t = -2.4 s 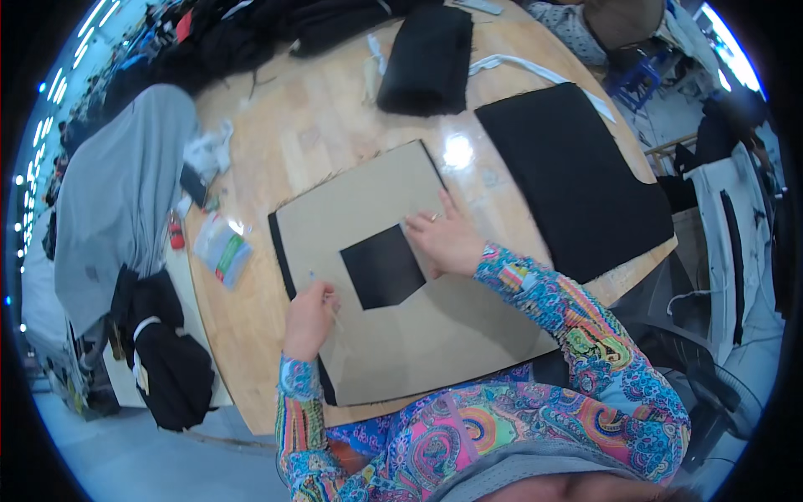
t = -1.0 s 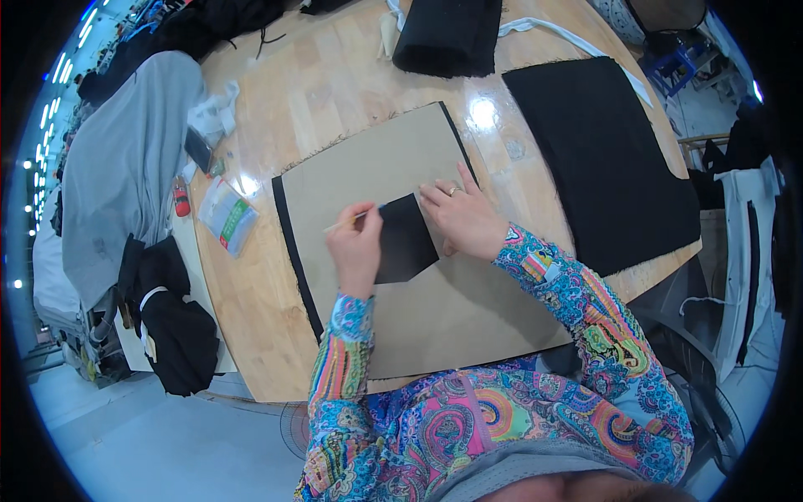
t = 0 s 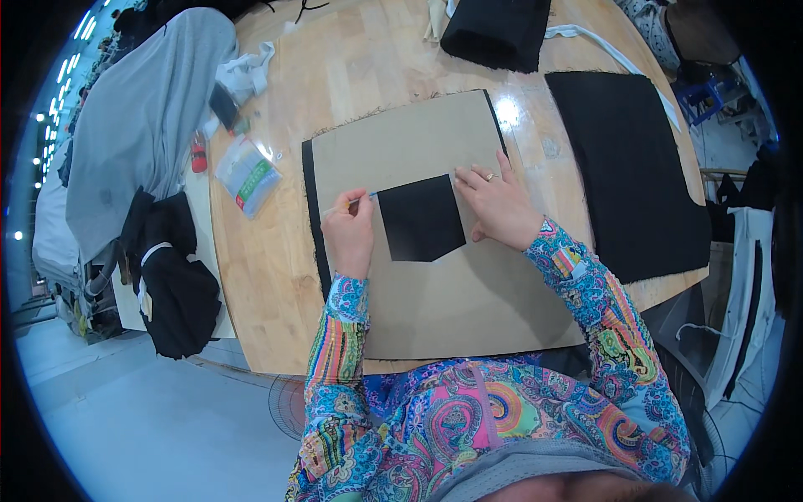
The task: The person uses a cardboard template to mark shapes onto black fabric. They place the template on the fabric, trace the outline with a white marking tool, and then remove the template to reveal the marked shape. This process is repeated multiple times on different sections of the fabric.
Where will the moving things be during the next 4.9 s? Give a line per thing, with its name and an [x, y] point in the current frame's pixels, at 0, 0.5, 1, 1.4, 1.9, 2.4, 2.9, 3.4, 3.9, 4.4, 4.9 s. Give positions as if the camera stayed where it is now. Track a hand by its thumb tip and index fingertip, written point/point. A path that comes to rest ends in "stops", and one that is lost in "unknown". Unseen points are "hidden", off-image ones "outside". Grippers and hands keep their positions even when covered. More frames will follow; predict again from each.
thin white marking pen with blue tip: [353, 203] [355, 201] [355, 203] [372, 258] [404, 267] [407, 266] [373, 266] [445, 257] [443, 259] [415, 272] [419, 251]
left hand: [365, 195]/[362, 193] [368, 195]/[367, 193] [368, 199]/[366, 196] [381, 257]/[379, 251] [412, 266]/[411, 260] [417, 264]/[417, 257] [382, 263]/[381, 258] [454, 252]/[455, 243] [453, 252]/[453, 246] [422, 270]/[423, 263] [425, 244]/[425, 237]

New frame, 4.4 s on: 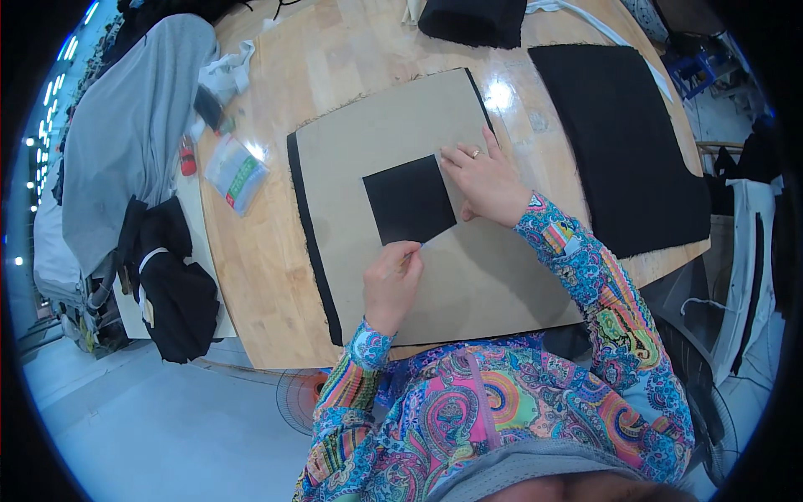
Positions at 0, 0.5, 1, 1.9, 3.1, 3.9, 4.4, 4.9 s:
tan cardboard template with pocket cutout: [440, 246] [440, 246] [440, 246] [440, 246] [251, 222] [262, 254] stops
thin white marking pen with blue tip: [406, 257] [409, 236] [413, 171] [440, 247] [191, 333] [403, 309] [395, 307] [394, 320]
black fabric panel: [417, 210] [417, 210] [417, 210] [417, 210] [417, 210] [432, 220] stops
left hand: [414, 255]/[414, 247] [414, 228]/[414, 221] [424, 162]/[421, 159] [450, 237]/[451, 229] [200, 319]/[200, 325] [408, 335]/[406, 333] [414, 338]/[401, 325] [423, 329]/[403, 325]
right hand: [472, 211]/[448, 162] [473, 210]/[450, 163] [471, 208]/[448, 164] [467, 206]/[446, 163] [555, 258]/[567, 237] [552, 281]/[563, 283] [545, 289]/[546, 277] [517, 317]/[514, 278]

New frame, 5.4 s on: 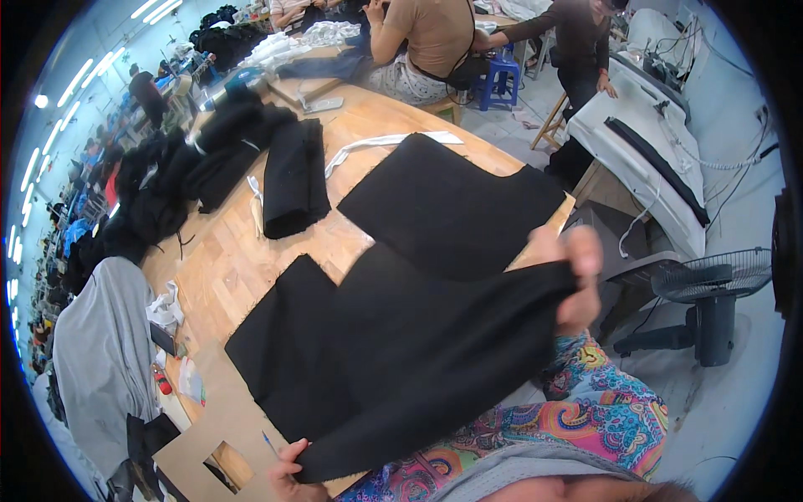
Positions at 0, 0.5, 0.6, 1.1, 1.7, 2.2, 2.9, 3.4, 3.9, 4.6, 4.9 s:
thin white marking pen with blue tip: [277, 456] [221, 223] [224, 202] [402, 256] [447, 304] [458, 297] [264, 361] [199, 379] [448, 367] [437, 362] [439, 363]
black fabric panel: [420, 351] [350, 187] [344, 132] [414, 198] [430, 215] [428, 217] [410, 231] stops
black fabric panel: [295, 345] [295, 345] [295, 345] [295, 345] [295, 345] [295, 345] [319, 372] [316, 372] [324, 361] stops
left hand: [305, 457]/[289, 466] [234, 209]/[229, 213] [241, 180]/[235, 185] [409, 269]/[412, 265] [448, 304]/[450, 300] [461, 308]/[460, 304] [270, 365]/[265, 358] [219, 379]/[215, 378] [452, 388]/[450, 382] [448, 374]/[443, 370] [448, 373]/[446, 370]
right hand: [551, 327]/[576, 272] [422, 58]/[418, 45] [440, 24]/[435, 10] [511, 168]/[511, 145] [537, 202]/[537, 184] [525, 186]/[539, 181] [423, 370]/[409, 344] [409, 392]/[397, 377] [318, 262]/[320, 256] [306, 256]/[311, 252] [304, 249]/[309, 246]

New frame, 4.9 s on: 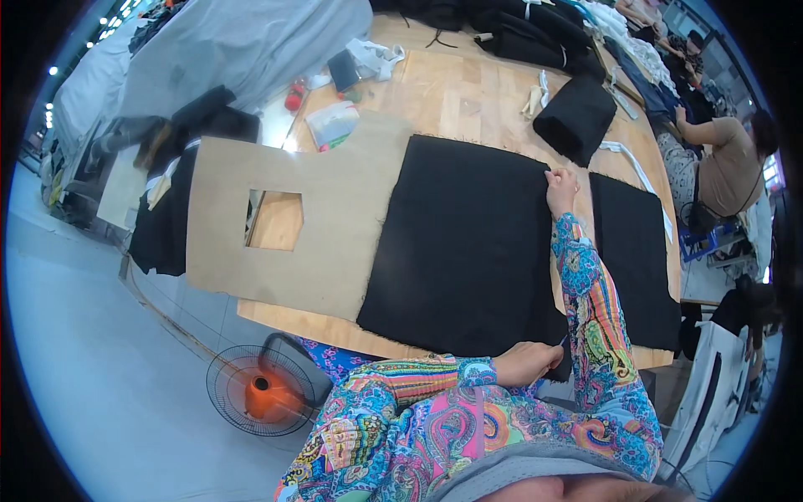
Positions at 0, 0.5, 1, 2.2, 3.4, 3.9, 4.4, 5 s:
tan cardboard template with pocket cutout: [311, 220] [311, 220] [311, 220] [312, 220] [182, 189] [482, 231] [524, 246] [505, 274]
thin white marking pen with blue tip: [552, 354] [555, 355] [250, 305] [271, 309] [116, 366] [244, 250] [345, 249] [382, 244]
black fabric panel: [467, 247] [467, 249] [478, 212] stops
left hand: [547, 367]/[549, 364] [548, 371]/[548, 366] [264, 294]/[247, 295] [277, 291]/[264, 295] [85, 295]/[82, 322] [276, 231]/[257, 225] [388, 236]/[363, 227] [408, 247]/[392, 228]
right hand: [545, 171]/[549, 174] [549, 176]/[557, 173] [518, 219]/[528, 200] [515, 219]/[525, 201] [477, 14]/outside [511, 70]/[487, 54] [581, 145]/[574, 132] [455, 159]/[455, 119]

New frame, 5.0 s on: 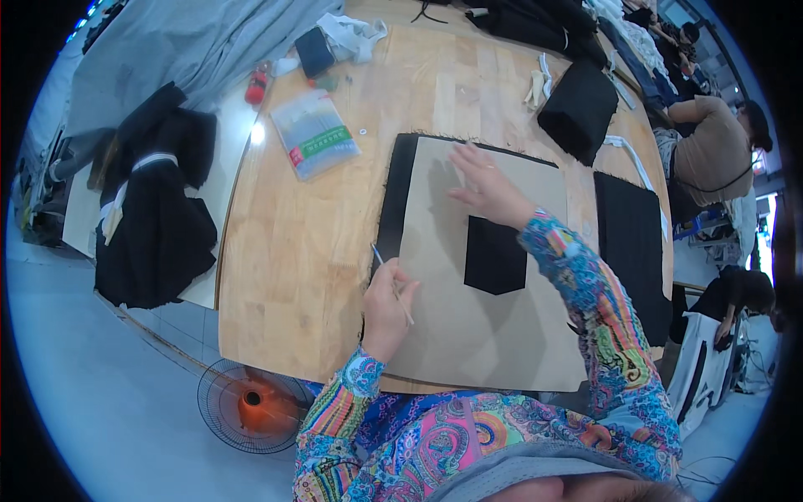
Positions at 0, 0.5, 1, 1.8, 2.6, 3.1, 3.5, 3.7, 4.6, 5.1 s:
thin white marking pen with blue tip: [393, 284] [399, 293] [399, 298] [377, 379] [373, 377] [371, 379] [372, 379] [368, 375] [423, 271] [488, 234]
left hand: [416, 285]/[401, 268] [420, 290]/[405, 285] [421, 294]/[406, 290] [393, 367]/[382, 373] [390, 369]/[380, 375] [390, 370]/[380, 376] [391, 370]/[379, 376] [389, 368]/[376, 367] [433, 283]/[430, 274] [506, 233]/[504, 231]
right hand: [455, 195]/[455, 154] [437, 208]/[440, 167] [437, 225]/[439, 173] unknown

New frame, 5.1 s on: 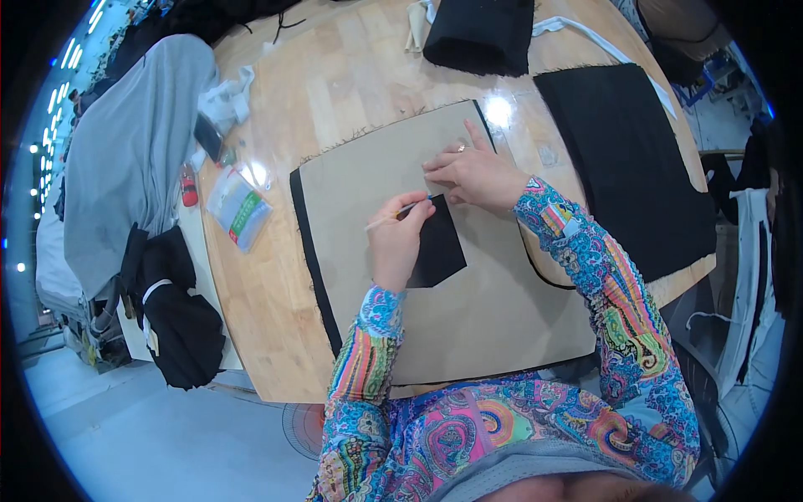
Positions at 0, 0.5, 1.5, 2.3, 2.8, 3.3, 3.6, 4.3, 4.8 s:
thin white marking pen with blue tip: [404, 210] [415, 206] [352, 233] [357, 235] [377, 293] [407, 293] [410, 293] [378, 293] [442, 279]
left hand: [423, 199]/[426, 195] [431, 199]/[425, 193] [362, 221]/[361, 218] [366, 228]/[363, 224] [385, 284]/[383, 279] [414, 286]/[414, 279] [421, 284]/[420, 278] [388, 285]/[387, 278] [455, 271]/[455, 262]
right hand: [458, 197]/[436, 183] [453, 200]/[431, 182] [463, 214]/[432, 177] stops

